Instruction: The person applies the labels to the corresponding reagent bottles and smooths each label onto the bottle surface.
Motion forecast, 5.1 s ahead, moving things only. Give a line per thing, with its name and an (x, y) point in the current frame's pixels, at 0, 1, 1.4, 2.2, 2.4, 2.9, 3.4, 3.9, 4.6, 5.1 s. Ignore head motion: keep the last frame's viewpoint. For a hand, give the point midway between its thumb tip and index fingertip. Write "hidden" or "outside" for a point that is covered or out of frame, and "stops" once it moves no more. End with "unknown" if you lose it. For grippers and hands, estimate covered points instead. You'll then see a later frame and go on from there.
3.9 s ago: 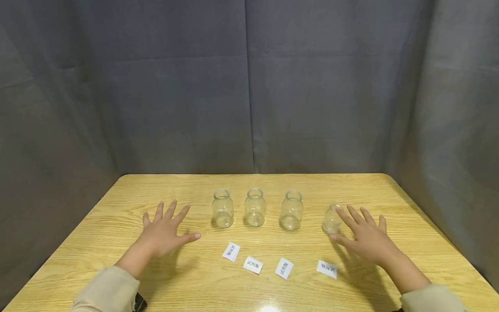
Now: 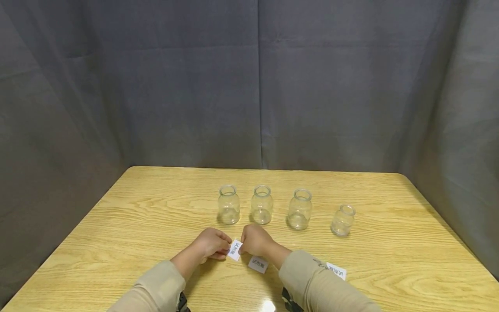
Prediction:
white printed label: (235, 250) (239, 236) (240, 229) (241, 229) (241, 230) (241, 237) (245, 240) (243, 241) (240, 239) (238, 239)
left hand: (234, 240) (236, 228) (236, 226) (237, 229) (237, 229) (235, 230) (239, 233) stops
right hand: (244, 245) (244, 232) (246, 230) (248, 223) (248, 225) (247, 229) stops

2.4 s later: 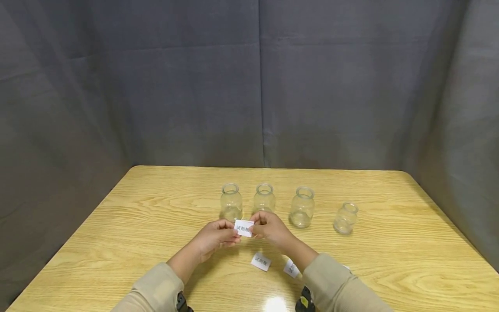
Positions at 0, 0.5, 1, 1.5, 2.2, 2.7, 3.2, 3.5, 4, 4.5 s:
white printed label: (244, 228) (244, 236) (247, 239) (245, 239) (243, 238) stops
right hand: (250, 223) (249, 227) (252, 229) (249, 230) (253, 229) (249, 231) (245, 234) (242, 236) (242, 237) (243, 232)

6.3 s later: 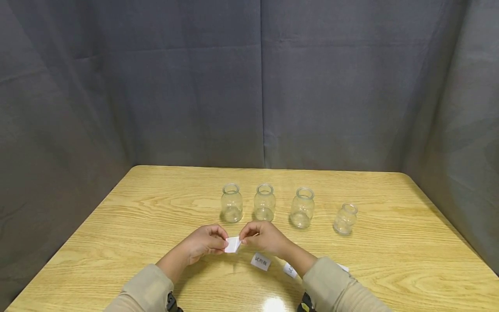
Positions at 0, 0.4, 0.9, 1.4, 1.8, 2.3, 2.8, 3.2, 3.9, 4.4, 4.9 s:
white printed label: (238, 244) (235, 248) (236, 250) (239, 247) (240, 245) (240, 240) (238, 237) (234, 231) (233, 223) (231, 220) (233, 218)
white label backing paper: (231, 245) (229, 249) (228, 253) stops
left hand: (231, 237) (230, 239) (230, 243) (228, 246) (227, 239) (234, 232) (234, 231) (231, 225) (229, 218) (227, 215) (229, 213)
right hand: (242, 236) (239, 235) (242, 238) (242, 235) (241, 232) (240, 228) (240, 226) (242, 225) (242, 218) (241, 214) (242, 212)

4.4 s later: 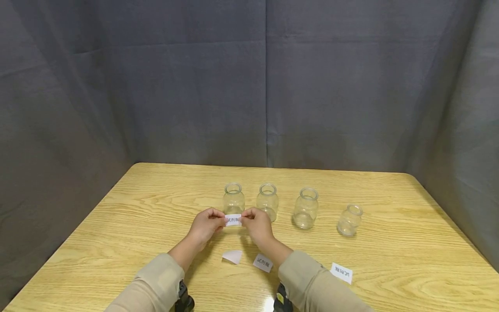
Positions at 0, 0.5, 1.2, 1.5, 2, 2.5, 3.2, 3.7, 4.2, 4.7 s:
left hand: (229, 215) (231, 213) (229, 210) (229, 209) (228, 208) (226, 208) (227, 205) (225, 207) stops
right hand: (243, 214) (244, 212) (243, 211) (242, 210) (241, 209) (240, 207) (238, 205) (238, 207) stops

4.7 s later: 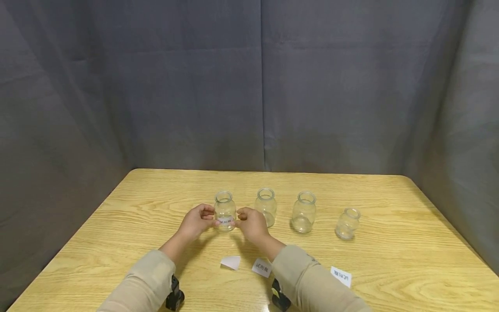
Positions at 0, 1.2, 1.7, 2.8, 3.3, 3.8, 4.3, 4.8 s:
white printed label: (262, 268) (262, 268) (262, 268) (262, 268) (260, 263) (263, 255) (265, 251) (267, 247)
left hand: (220, 213) (230, 224) (244, 233) (256, 252) (256, 250) (257, 245) (261, 240) (262, 235)
right hand: (236, 214) (254, 226) (263, 234) (270, 257) (269, 256) (268, 247) (270, 245) (270, 239)

